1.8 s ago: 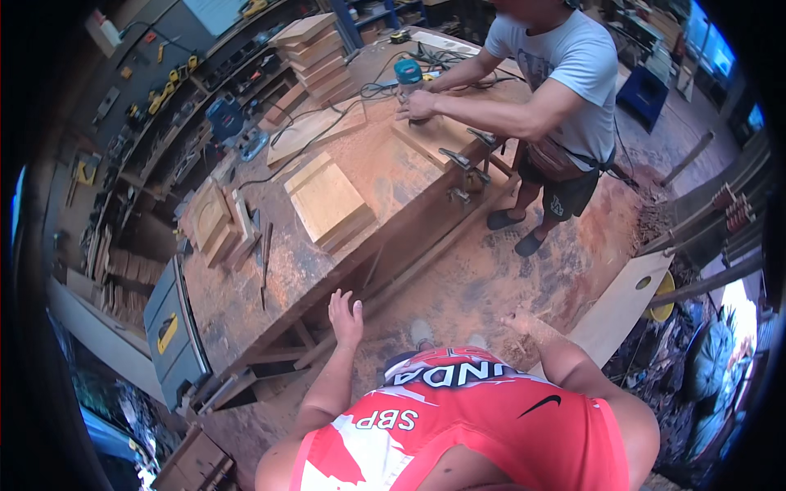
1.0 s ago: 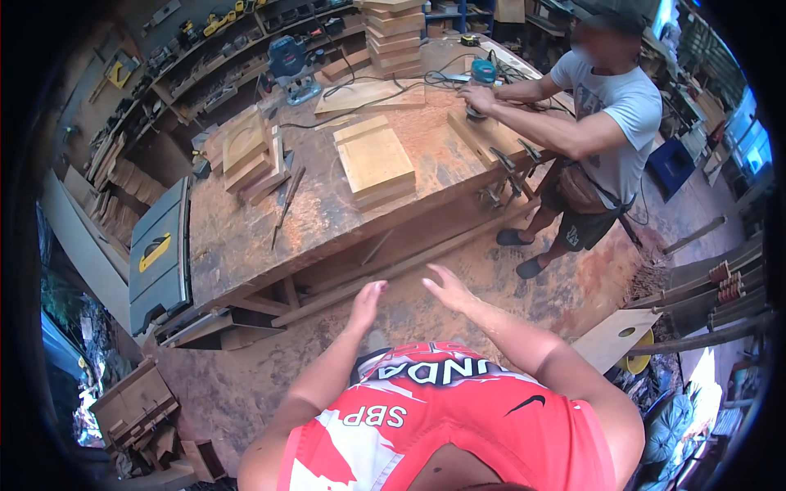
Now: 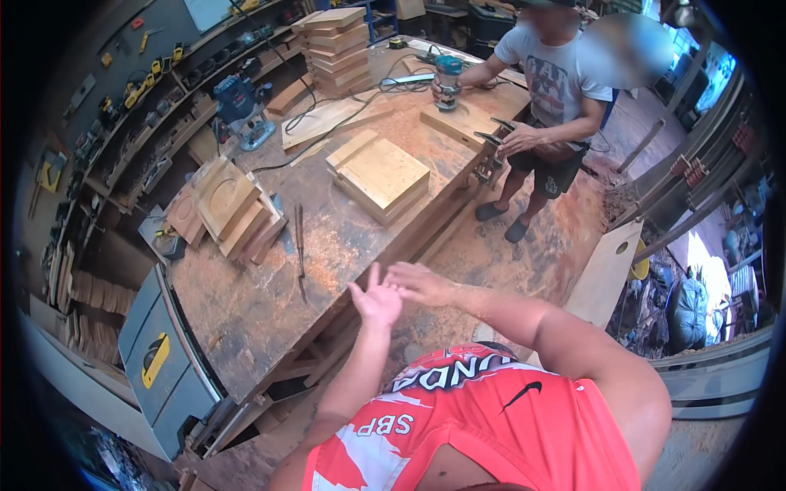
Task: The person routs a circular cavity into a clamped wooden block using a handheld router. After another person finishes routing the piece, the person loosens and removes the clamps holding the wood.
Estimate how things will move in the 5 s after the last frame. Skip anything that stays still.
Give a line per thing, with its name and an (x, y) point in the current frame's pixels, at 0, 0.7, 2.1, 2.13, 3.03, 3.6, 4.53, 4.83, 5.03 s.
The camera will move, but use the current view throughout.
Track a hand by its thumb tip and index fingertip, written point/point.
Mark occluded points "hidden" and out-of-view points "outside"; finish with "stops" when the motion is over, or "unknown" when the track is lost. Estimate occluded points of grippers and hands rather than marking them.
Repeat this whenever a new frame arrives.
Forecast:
left hand: (344, 278)/(377, 259) (389, 335)/(386, 329) (469, 316)/(456, 316) (471, 313)/(457, 313) (548, 316)/(535, 324) (552, 294)/(537, 303) (552, 310)/(536, 299) (549, 303)/(536, 303) (551, 301)/(539, 303)
right hand: (406, 293)/(398, 270) (452, 309)/(458, 302) (558, 265)/(556, 271) (559, 262)/(556, 267) (564, 232)/(558, 235) (570, 226)/(563, 230) (570, 224)/(561, 225) stops

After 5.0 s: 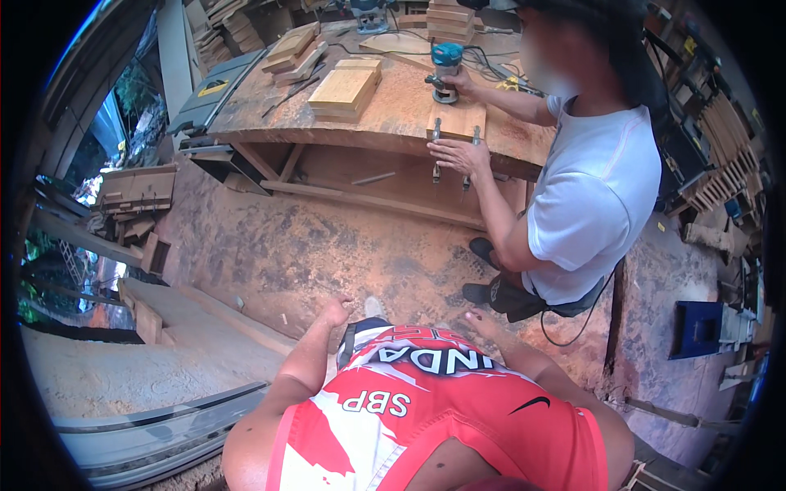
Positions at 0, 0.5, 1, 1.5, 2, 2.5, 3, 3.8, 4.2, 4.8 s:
right hand: (466, 313)/(470, 307) (474, 315)/(481, 309) stops

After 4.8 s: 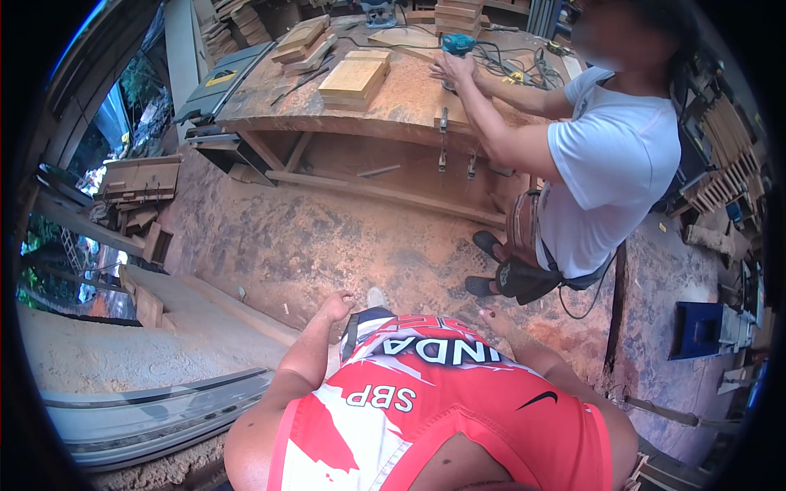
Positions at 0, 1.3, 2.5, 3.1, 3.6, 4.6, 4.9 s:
left hand: (353, 301)/(350, 290) (345, 282)/(345, 274) (290, 229)/(293, 226) (305, 125)/(309, 119) (320, 112)/(323, 105) stops
right hand: (480, 309)/(488, 303) (471, 301)/(480, 297) (439, 99)/(465, 106) (432, 99)/(458, 110) (403, 102)/(433, 115) (379, 143)/(403, 135) (377, 142)/(404, 135)

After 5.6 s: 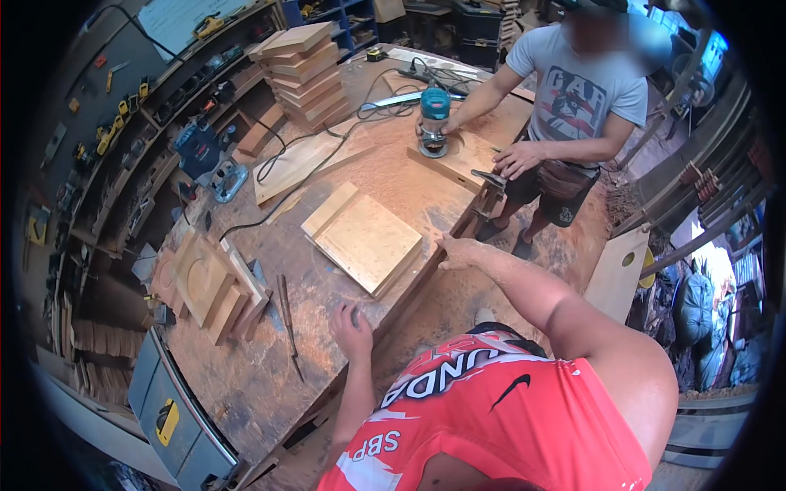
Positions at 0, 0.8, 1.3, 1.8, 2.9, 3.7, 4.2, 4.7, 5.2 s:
left hand: (360, 314)/(353, 304) (360, 313)/(352, 304) (359, 313)/(352, 304) (406, 311)/(407, 304) (510, 275)/(504, 277) (412, 157)/(412, 151) (415, 159)/(414, 149) (407, 184)/(404, 184) (470, 209)/(463, 220)

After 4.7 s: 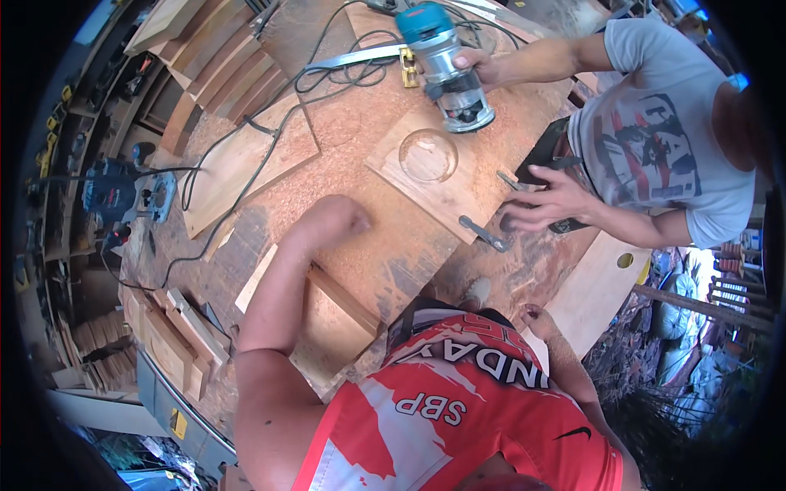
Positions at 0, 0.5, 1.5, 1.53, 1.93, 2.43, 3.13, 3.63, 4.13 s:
black face mask: hidden hidden hidden hidden hidden hidden (696, 223) (591, 326) (545, 327)
left hand: (364, 226)/(362, 221) (446, 294)/(435, 301) (439, 399)/(437, 399) (438, 397)/(436, 396) (420, 364)/(416, 363) (395, 355)/(388, 351) (481, 340)/(474, 323) (602, 326)/(600, 303) (534, 321)/(528, 324)
right hand: (521, 311)/(528, 303) (527, 295)/(533, 283) (538, 281)/(537, 276) (539, 280)/(537, 276) (545, 291)/(546, 287) (639, 243)/(634, 239) (700, 220)/(695, 213) (589, 332)/(579, 331) (557, 330)/(568, 307)

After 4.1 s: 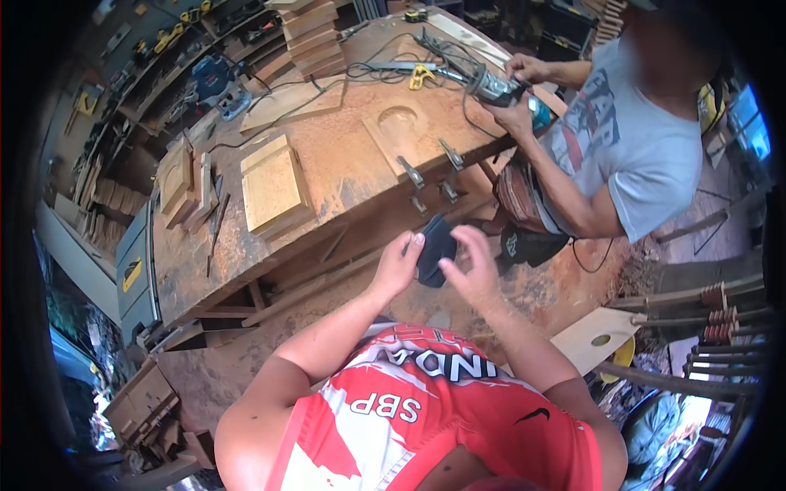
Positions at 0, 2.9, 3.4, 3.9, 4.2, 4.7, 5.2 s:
black face mask: (434, 249) hidden hidden (330, 486) (353, 487) (386, 487) (386, 487)

